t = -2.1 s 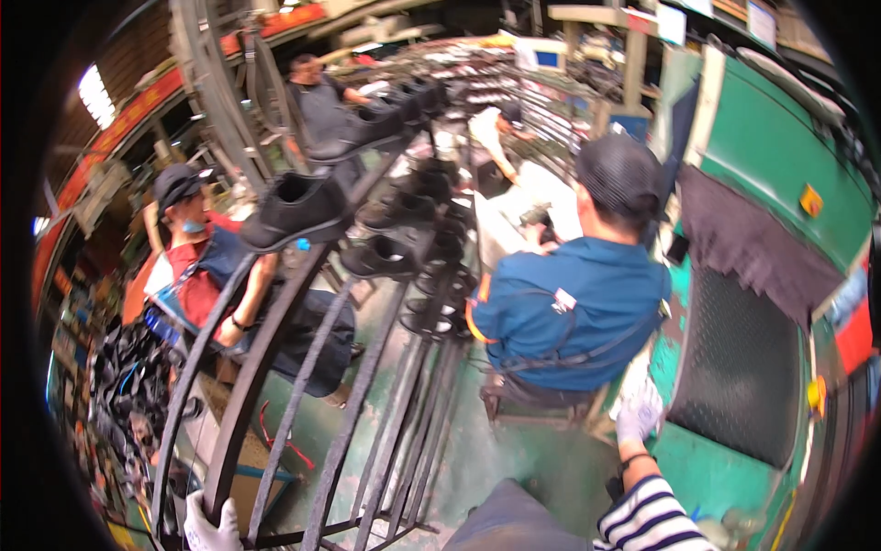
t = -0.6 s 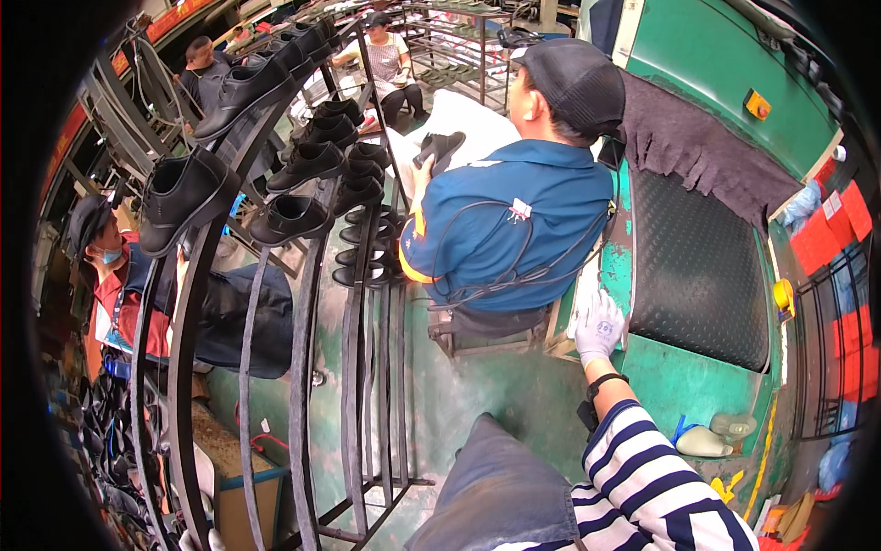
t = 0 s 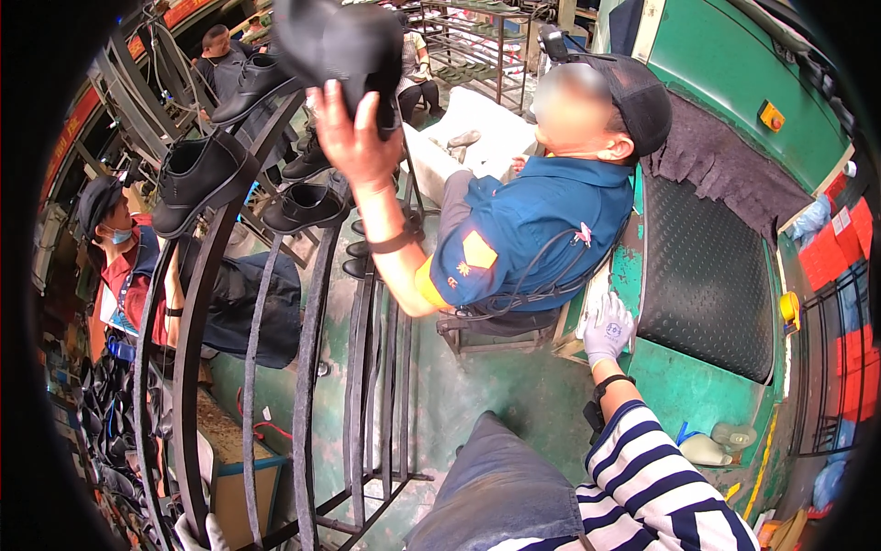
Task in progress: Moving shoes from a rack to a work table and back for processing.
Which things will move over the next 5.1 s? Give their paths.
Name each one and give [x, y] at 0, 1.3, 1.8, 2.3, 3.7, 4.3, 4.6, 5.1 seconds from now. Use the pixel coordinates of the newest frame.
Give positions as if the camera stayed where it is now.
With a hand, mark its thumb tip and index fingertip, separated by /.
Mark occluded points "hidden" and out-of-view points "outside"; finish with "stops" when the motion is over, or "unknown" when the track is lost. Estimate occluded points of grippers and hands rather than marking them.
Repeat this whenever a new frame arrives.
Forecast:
black leather lace-up shoe: [340, 52] [340, 52] [340, 52] [340, 52] [152, 305] [158, 432] [337, 427] [410, 423]
left hand: [208, 519]/[185, 519] [219, 522]/[197, 520] [224, 520]/[197, 520] [221, 521]/[197, 520] [143, 287]/[148, 302] [152, 463]/[141, 401] [327, 481]/[360, 419] [422, 473]/[464, 414]

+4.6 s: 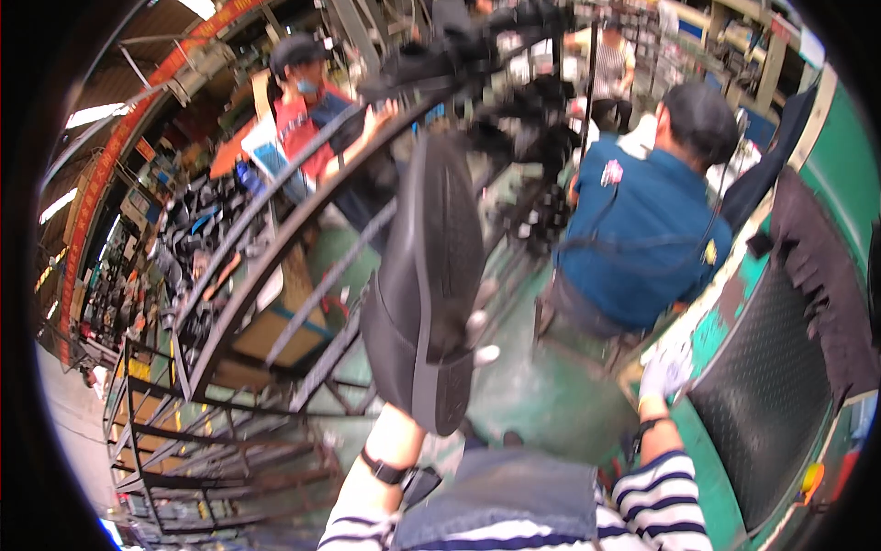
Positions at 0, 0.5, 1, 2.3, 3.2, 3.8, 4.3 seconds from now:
black leather lace-up shoe: [424, 282] [479, 327] [464, 326] [469, 319] [414, 227] [315, 138] [302, 151]
left hand: [392, 301]/[452, 273] [464, 342]/[524, 325] [452, 341]/[496, 328] [456, 363]/[463, 346] [401, 287]/[404, 277] [302, 127]/[295, 134] [229, 229]/[218, 210]

